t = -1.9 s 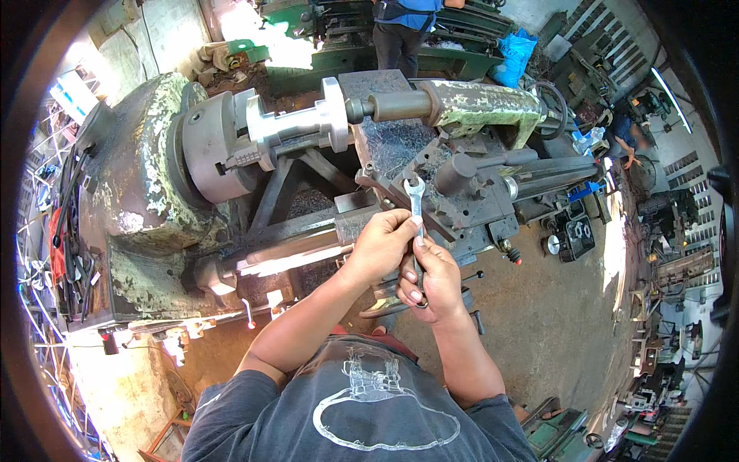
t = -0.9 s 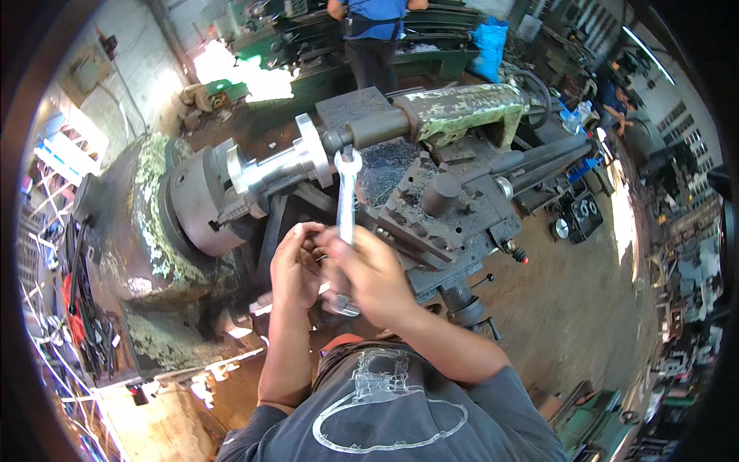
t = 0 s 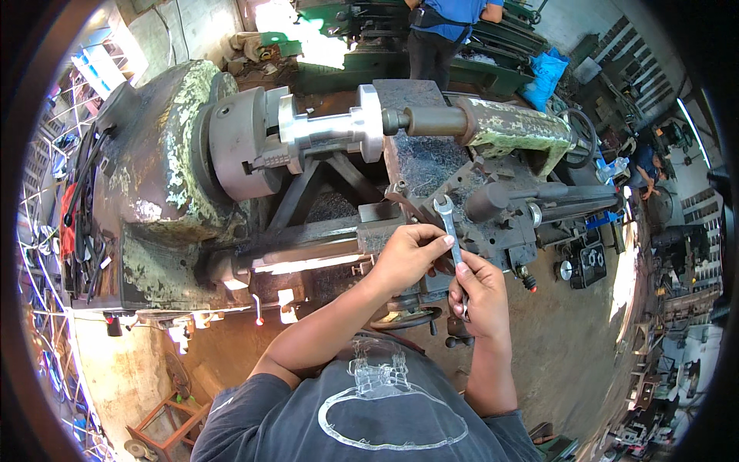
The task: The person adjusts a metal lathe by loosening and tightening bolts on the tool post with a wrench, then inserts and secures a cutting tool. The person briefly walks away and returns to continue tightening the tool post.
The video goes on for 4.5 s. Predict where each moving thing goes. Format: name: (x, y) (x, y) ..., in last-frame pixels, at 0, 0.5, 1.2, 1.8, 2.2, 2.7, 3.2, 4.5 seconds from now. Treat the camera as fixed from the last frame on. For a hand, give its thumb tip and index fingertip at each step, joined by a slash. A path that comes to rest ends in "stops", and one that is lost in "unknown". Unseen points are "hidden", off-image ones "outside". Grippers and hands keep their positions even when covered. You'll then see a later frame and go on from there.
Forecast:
silver combination wrench: (455, 252) (405, 247) (415, 252) (405, 242) (388, 227) (455, 300) (447, 291) (443, 304)
left hand: (450, 238)/(450, 246) (392, 208)/(402, 224) (426, 221)/(427, 235) (407, 226)/(408, 230) (367, 205)/(376, 213) (460, 281)/(459, 291) (456, 267)/(455, 280) (431, 290)/(439, 285)
right hand: (458, 264)/(445, 253) (404, 237)/(391, 236) (420, 253)/(402, 252) (388, 229)/(374, 239) (355, 216)/(349, 231) (458, 311)/(439, 311) (448, 296)/(431, 297) (444, 304)/(424, 301)

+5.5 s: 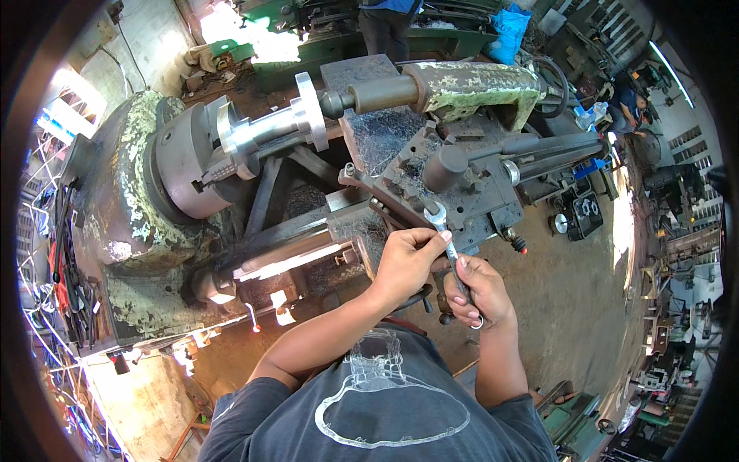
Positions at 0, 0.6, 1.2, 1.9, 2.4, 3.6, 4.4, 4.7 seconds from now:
silver combination wrench: (455, 263) (451, 272) (452, 264) (427, 275) (444, 222) (436, 223) (418, 234) (423, 236)
left hand: (446, 236)/(450, 249) (440, 249)/(460, 258) (444, 237)/(460, 257) (415, 241)/(438, 259) (431, 204)/(446, 226) (423, 201)/(445, 220) (398, 207)/(421, 233) (402, 205)/(425, 237)
right hand: (465, 255)/(440, 270) (449, 283)/(446, 311) (452, 281)/(464, 305) (432, 294)/(419, 307) (464, 235)/(453, 248) (448, 233)/(444, 252) (418, 247)/(435, 271) (418, 279)/(431, 262)

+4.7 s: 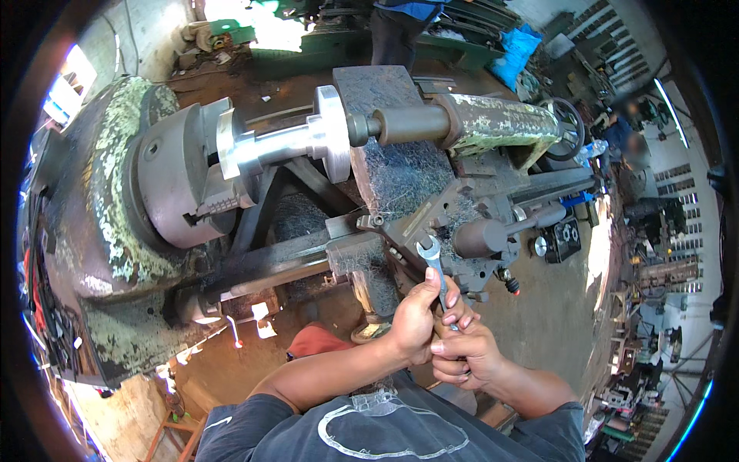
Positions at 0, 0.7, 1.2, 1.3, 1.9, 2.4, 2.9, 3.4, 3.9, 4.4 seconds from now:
silver combination wrench: (446, 300) (449, 329) (433, 319) (430, 319) (432, 319) (429, 318) (407, 308) (449, 340) (434, 330) (437, 329)
left hand: (427, 265)/(448, 301) (434, 283)/(450, 326) (430, 274)/(440, 315) (430, 274)/(437, 315) (436, 275)/(443, 315) (433, 272)/(441, 314) (422, 266)/(417, 315) (444, 294)/(454, 327) (442, 282)/(445, 318) (453, 288)/(443, 330)
right hand: (437, 342)/(450, 325) (429, 356)/(446, 367) (414, 337)/(429, 354) (409, 335)/(422, 353) (408, 337)/(422, 359) (404, 334)/(418, 366) (359, 330)/(371, 353) (432, 354)/(442, 375) (410, 336)/(419, 366) (407, 348)/(418, 374)

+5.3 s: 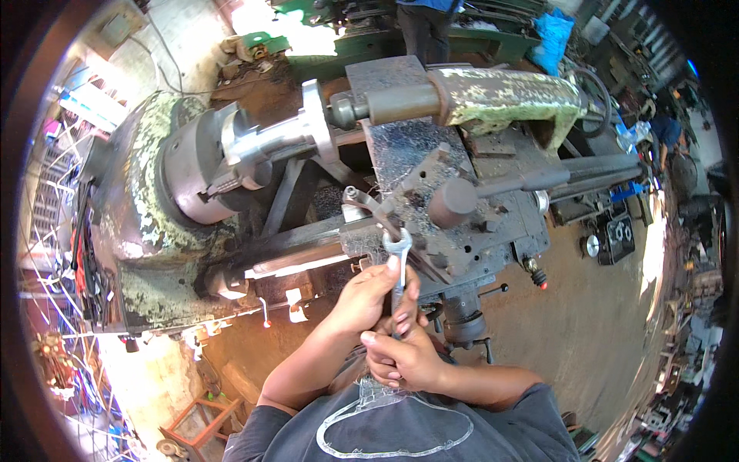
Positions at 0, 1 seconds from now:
silver combination wrench: (397, 298) (379, 287)
left hand: (390, 254)/(412, 296) (420, 257)/(394, 297)
right hand: (363, 335)/(389, 358) (325, 303)/(333, 328)

